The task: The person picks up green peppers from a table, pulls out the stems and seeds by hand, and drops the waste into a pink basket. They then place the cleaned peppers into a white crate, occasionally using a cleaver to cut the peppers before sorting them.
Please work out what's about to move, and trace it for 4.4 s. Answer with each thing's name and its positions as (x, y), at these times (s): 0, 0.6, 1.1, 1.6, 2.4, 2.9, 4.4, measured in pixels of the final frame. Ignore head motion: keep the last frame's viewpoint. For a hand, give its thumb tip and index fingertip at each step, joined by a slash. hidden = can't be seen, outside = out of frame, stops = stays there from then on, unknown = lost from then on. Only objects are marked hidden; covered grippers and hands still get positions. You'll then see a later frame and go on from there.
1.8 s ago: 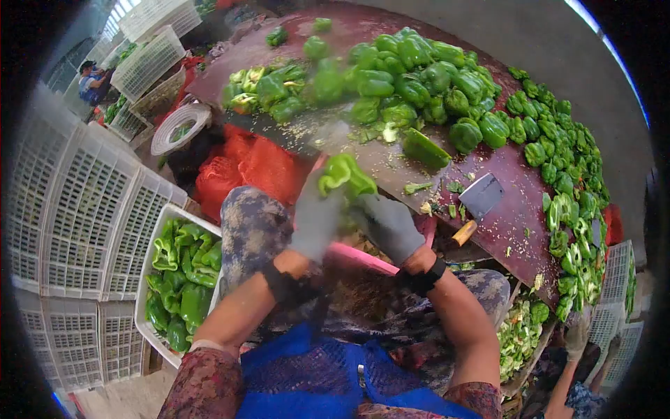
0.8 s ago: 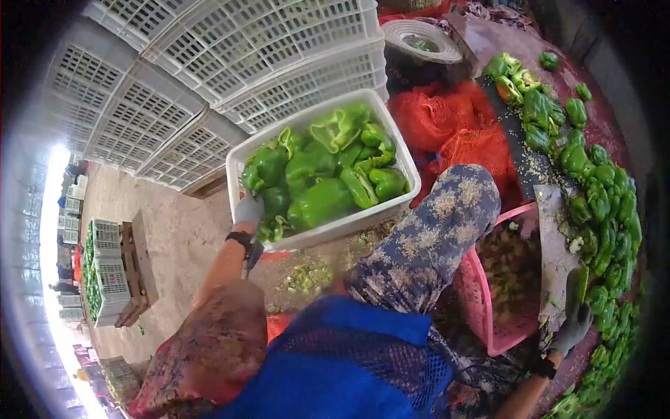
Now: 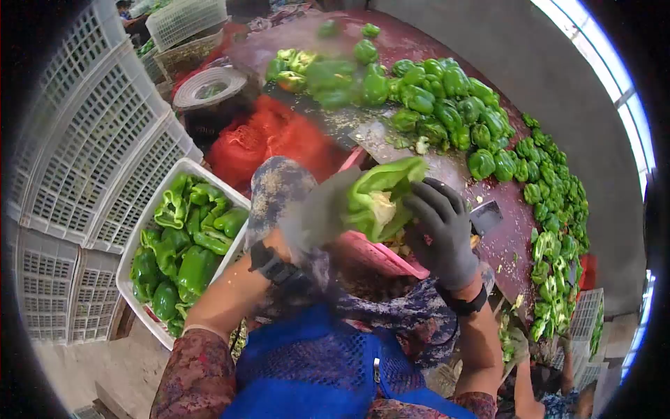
large green pepper half: (382, 199) (380, 216) (383, 199) (370, 177) (371, 180) (183, 183) hidden
left hand: (368, 197)/(374, 171) (382, 218)/(394, 203) (384, 192)/(388, 190) (359, 160)/(378, 159) (389, 208)/(363, 163) (201, 198)/(168, 178) (180, 202)/(172, 186)
right hand: (413, 227)/(409, 197) (373, 244)/(367, 211) (375, 233)/(388, 216) (432, 203)/(431, 195) (375, 210)/(375, 196) (425, 210)/(426, 198) (203, 170)/(200, 160)

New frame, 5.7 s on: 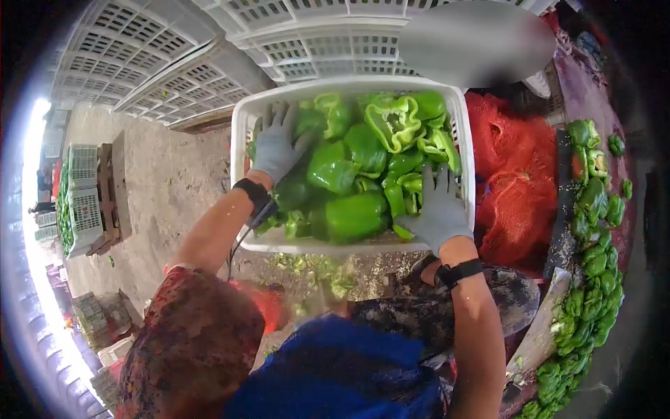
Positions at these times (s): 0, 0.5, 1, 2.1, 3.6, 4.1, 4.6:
dark green bell pepper: hidden hidden hidden (542, 340) (557, 352) hidden hidden
small green pepper half: hidden hidden hidden hidden hidden (573, 356) (539, 365)
left hand: (304, 135)/(290, 105) (306, 133)/(294, 105) (576, 311)/(592, 277) (558, 333)/(558, 317) (556, 370)/(578, 349) (580, 358)/(582, 355) (561, 383)/(580, 371)
right hand: (407, 220)/(432, 167) (415, 212)/(426, 176) (583, 303)/(588, 301) (545, 349)/(559, 355) (563, 364)/(566, 367) (567, 367)/(571, 365) (540, 370)/(541, 376)

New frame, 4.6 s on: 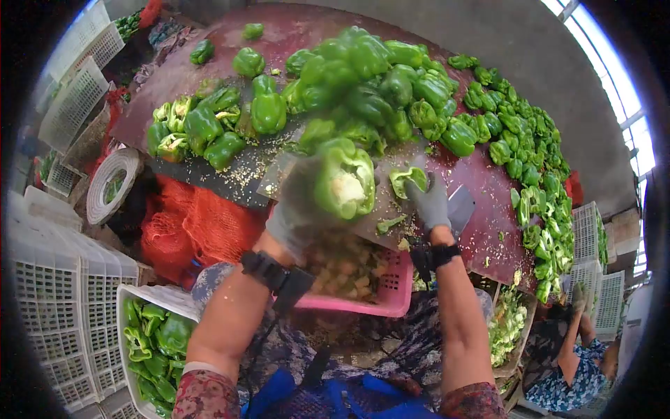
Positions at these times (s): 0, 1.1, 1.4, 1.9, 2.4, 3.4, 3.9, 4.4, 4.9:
large green pepper half: (344, 180) (315, 231) (310, 248) (313, 236) (302, 229) (247, 283) (108, 371) hidden hidden
left hand: (368, 203)/(354, 154) (321, 220)/(330, 204) (319, 215)/(334, 217) (293, 192)/(312, 200) (272, 200)/(305, 185) (268, 286)/(232, 236) (113, 366)/(100, 362) (174, 358)/(151, 346) (162, 351)/(143, 339)
right hand: (412, 182)/(428, 173) (315, 253)/(326, 227) (309, 269)/(317, 246) (318, 256)/(330, 237) (377, 268)/(365, 254) (398, 221)/(403, 204) (402, 190)/(402, 176) (418, 195)/(417, 185) (412, 206)/(419, 189)

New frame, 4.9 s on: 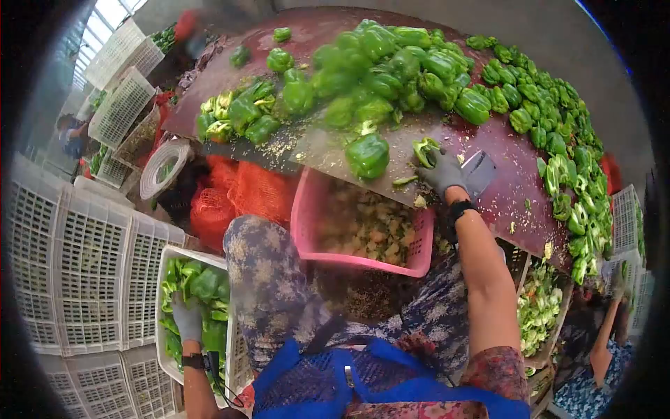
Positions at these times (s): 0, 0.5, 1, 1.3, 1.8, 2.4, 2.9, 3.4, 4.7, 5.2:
cleaver with wooden handle: (478, 174) (478, 174) (478, 174) (478, 174) (478, 174) (478, 174) (474, 177) (441, 145) (430, 139) (432, 131)
dark green bell pepper: (367, 156) (367, 156) (367, 156) (367, 156) (367, 156) (394, 143) (397, 142) (414, 146) (421, 130) (421, 130)
small green pepper half: (426, 152) (422, 148) (356, 199) (350, 217) (147, 300) hidden hidden hidden hidden hidden
small green bell pepper: hidden hidden hidden hidden hidden hidden hidden hidden (376, 93) (403, 117)
left hand: (193, 299)/(178, 288) (286, 228)/(279, 192) (334, 172)/(369, 175) (353, 209)/(362, 191) (150, 301)/(135, 294) (266, 173)/(250, 141) (388, 154)/(381, 128) (406, 152)/(399, 152) (371, 112)/(371, 97) (392, 153)/(391, 129)
right hand: (425, 166)/(432, 151) (433, 154)/(426, 148) (389, 204)/(375, 194) (368, 218)/(361, 204) (370, 167)/(388, 138) (428, 166)/(430, 146) (468, 200)/(474, 199) (445, 175)/(455, 151) (437, 168)/(443, 136) (440, 166)/(448, 135)

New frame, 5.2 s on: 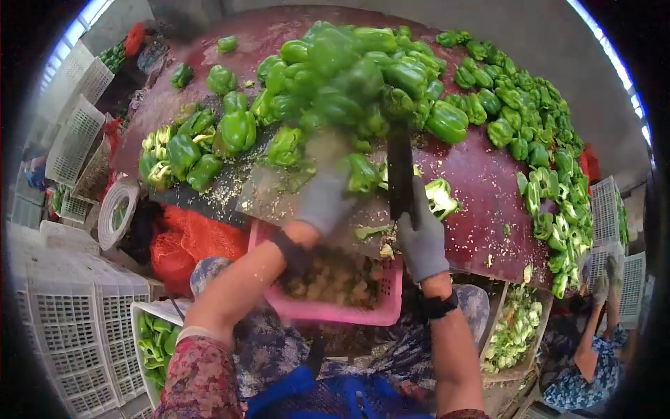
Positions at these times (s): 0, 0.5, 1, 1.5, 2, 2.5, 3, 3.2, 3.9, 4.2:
cleaver with wooden handle: (400, 173) (353, 174) (336, 143) (307, 156) (282, 167) (301, 131) (267, 168) (274, 173) (472, 190) (472, 194)
small green bell pepper: (361, 173) (343, 197) stops
light green bell pepper: (285, 147) (287, 140) (321, 157) (338, 143) (338, 143) (338, 143) (338, 143) (338, 143) (338, 143) hidden
large green bell pepper: (237, 132) (237, 132) (237, 132) (237, 132) (238, 118) (279, 172) (268, 175) (259, 169) (252, 193) (292, 270)
left hand: (351, 198)/(349, 167) (277, 153)/(264, 135) (302, 180)/(305, 162) (257, 151)/(246, 140) (248, 123)/(221, 118) (270, 164)/(261, 153) (256, 164)/(254, 163) (256, 167)/(251, 167) (233, 193)/(252, 176) (288, 298)/(293, 255)
right hand: (409, 218)/(420, 180) (367, 211)/(370, 172) (358, 191)/(364, 144) (339, 182)/(321, 145) (311, 206)/(301, 164) (323, 175)/(324, 130) (277, 204)/(280, 167) (289, 200)/(289, 164) (482, 207)/(482, 197) (339, 279)/(312, 249)

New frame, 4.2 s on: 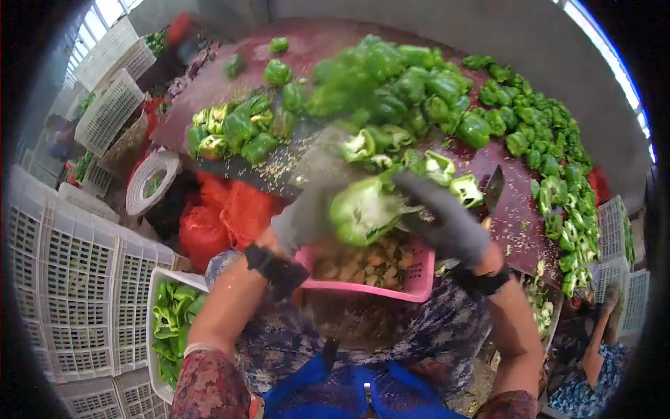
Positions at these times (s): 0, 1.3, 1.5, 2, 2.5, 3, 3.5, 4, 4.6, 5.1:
small green bell pepper: (389, 179) (389, 179) (389, 179) (389, 179) (389, 179) (389, 170) (393, 168) (389, 174) (352, 262) (322, 244)
large green bell pepper: (365, 211) (320, 302) (327, 296) (330, 267) (348, 257) (132, 335) hidden hidden hidden hidden
left hand: (359, 235)/(373, 192) (323, 276)/(337, 284) (326, 265)/(342, 270) (315, 253)/(319, 229) (340, 276)/(339, 237) (138, 332)/(120, 327) (188, 292)/(170, 276) (182, 269)/(173, 258) (362, 270)/(366, 241) (318, 250)/(318, 223)
right hand: (408, 215)/(395, 181) (319, 296)/(303, 287) (322, 291)/(313, 270) (411, 236)/(421, 211) (375, 241)/(378, 214) (377, 181)/(395, 166) (388, 180)/(398, 171) (394, 180)/(401, 162) (358, 290)/(348, 257) (382, 257)/(396, 242)

